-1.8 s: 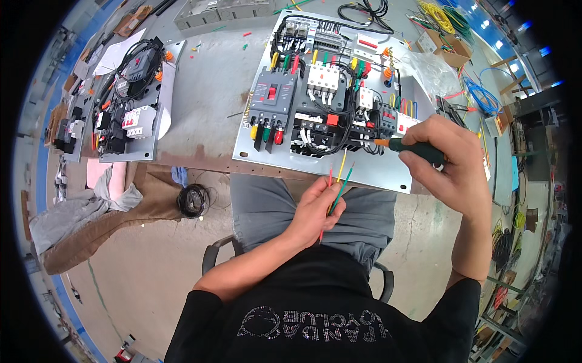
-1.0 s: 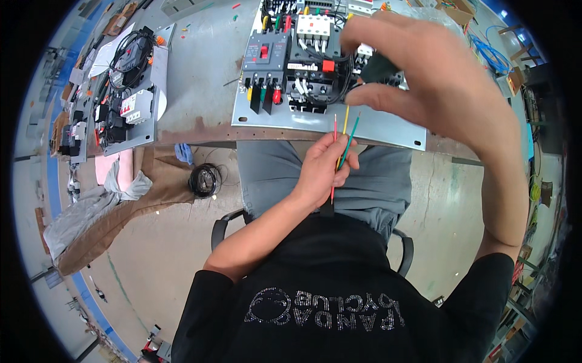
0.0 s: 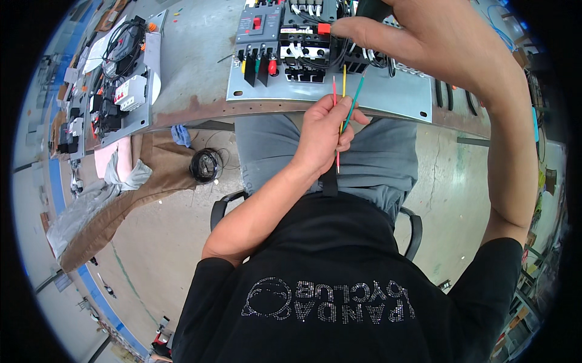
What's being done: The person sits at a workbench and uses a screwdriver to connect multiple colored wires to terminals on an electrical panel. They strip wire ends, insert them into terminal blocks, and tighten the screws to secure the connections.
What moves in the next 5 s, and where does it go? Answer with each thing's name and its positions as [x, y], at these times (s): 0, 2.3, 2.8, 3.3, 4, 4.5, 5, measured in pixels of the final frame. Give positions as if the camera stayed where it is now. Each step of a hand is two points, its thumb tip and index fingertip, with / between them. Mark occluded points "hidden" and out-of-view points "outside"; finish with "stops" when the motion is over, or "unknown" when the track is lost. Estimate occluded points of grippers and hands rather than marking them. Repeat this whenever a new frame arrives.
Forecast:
green and orange screwdriver: [366, 16] [356, 39] [360, 31] [358, 34] [360, 32] [364, 33] [359, 36]
short red wire: [336, 123] [332, 112] stops
left hand: [348, 99]/[355, 106] [349, 90]/[353, 94] stops
right hand: [370, 24]/outside [353, 15]/outside [347, 4]/outside [355, 13]/outside [356, 0]/outside [359, 9]/outside [354, 6]/outside

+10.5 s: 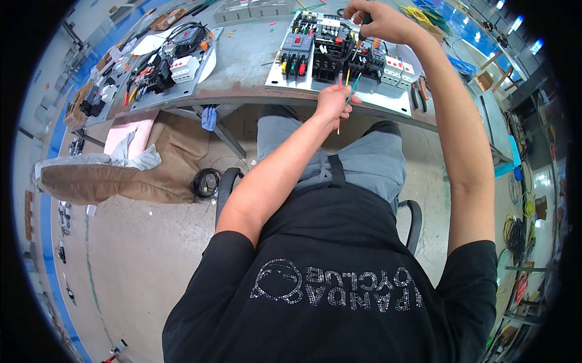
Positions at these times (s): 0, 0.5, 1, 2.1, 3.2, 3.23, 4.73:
right hand: [354, 33]/[349, 18] [358, 25]/[348, 16] [351, 17]/[356, 14] [356, 22]/[358, 15] [361, 26]/[363, 17] [363, 26]/[366, 17] [354, 26]/[359, 17]

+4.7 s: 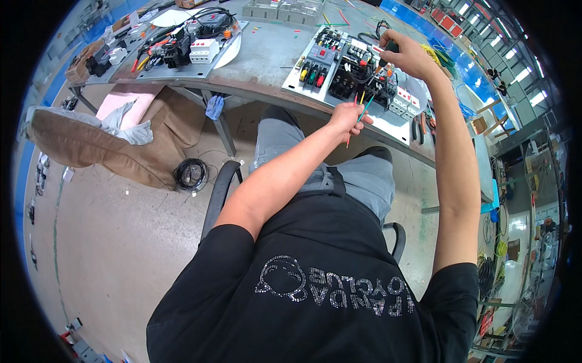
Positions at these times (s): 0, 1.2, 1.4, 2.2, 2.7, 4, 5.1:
green and orange screwdriver: [382, 64] [383, 62] [385, 63] [388, 68] [381, 75] [385, 79] [427, 84]
short red wire: [352, 119] [356, 114] [356, 115] [358, 117] [355, 122] [362, 122] [337, 154]
short green wire: [366, 109] [369, 103] [369, 104] [371, 105] [368, 110] [376, 119] [350, 147]
left hand: [363, 106]/[365, 111] [365, 100]/[369, 107] [365, 101]/[369, 108] [367, 102]/[370, 110] [365, 105]/[369, 111] [367, 122]/[369, 117] [352, 148]/[358, 156]
right hand: [381, 53]/[387, 46] [380, 54]/[391, 49] [378, 47]/[396, 44] [391, 64]/[396, 58] [397, 79]/[395, 72] [389, 80]/[390, 82] [436, 92]/[432, 84]

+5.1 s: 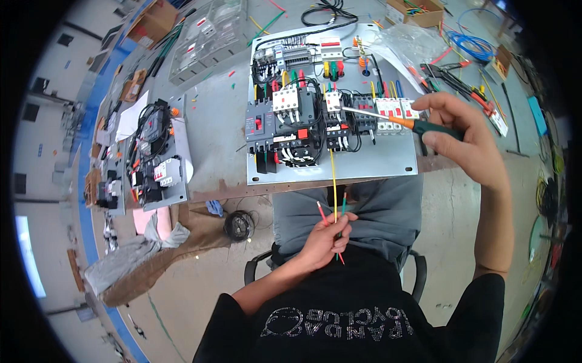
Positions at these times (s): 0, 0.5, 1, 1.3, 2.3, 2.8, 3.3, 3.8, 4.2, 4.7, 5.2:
green and orange screwdriver: [409, 123] [433, 120] [407, 98] [372, 89] [349, 113] [350, 97] [394, 73] [380, 169] [361, 164] [378, 161] [355, 155]
short red wire: [330, 232] [318, 217] [323, 202] [339, 204] [340, 189] [335, 185] [330, 182] [340, 208] [340, 199] [339, 207] [338, 207]
short green wire: [343, 214] [329, 214] [326, 189] hidden hidden [350, 180] [345, 175] [347, 184] stops
left hand: [345, 217]/[355, 218] [324, 198]/[336, 197] [332, 196]/[333, 181] [344, 201]/[330, 170] [357, 188]/[349, 174] [358, 180]/[340, 160] [346, 179]/[335, 159] [342, 187]/[354, 188] [342, 183]/[359, 182] [345, 193]/[361, 196] [344, 191]/[360, 192]
right hand: [427, 138]/[418, 115] [441, 139]/[427, 127] [393, 112]/[401, 106] [362, 103]/[367, 97] [358, 121]/[351, 106] [356, 110]/[345, 97] [381, 91]/[383, 89] [368, 180]/[372, 177] [351, 175]/[352, 177] [391, 171]/[390, 154] [381, 161]/[371, 153]

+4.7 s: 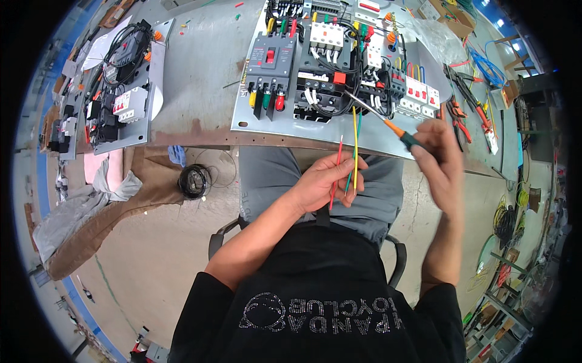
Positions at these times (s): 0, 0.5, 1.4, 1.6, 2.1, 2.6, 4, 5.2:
green and orange screwdriver: [401, 134] [405, 117] [404, 96] [403, 107] [391, 102] [384, 98] [387, 81] [389, 90]
short red wire: [336, 174] [334, 174] [335, 175] [335, 175] [334, 175] [338, 171] [340, 159] [339, 157]
short green wire: [355, 152] [354, 151] [352, 152] [353, 150] [353, 147] [355, 144] [356, 134] [355, 132]
left hand: [347, 160]/[363, 167] [347, 158]/[362, 162] [347, 157]/[362, 161] [348, 156]/[362, 161] [349, 155]/[362, 158] [354, 152]/[364, 155] [356, 139]/[366, 144] [354, 139]/[364, 144]
right hand: [413, 148]/[415, 130] [431, 134]/[428, 121] [385, 103]/[389, 72] [397, 120]/[386, 82] [400, 103]/[396, 76] [393, 87]/[388, 52] [385, 63]/[390, 36] [394, 83]/[400, 65]

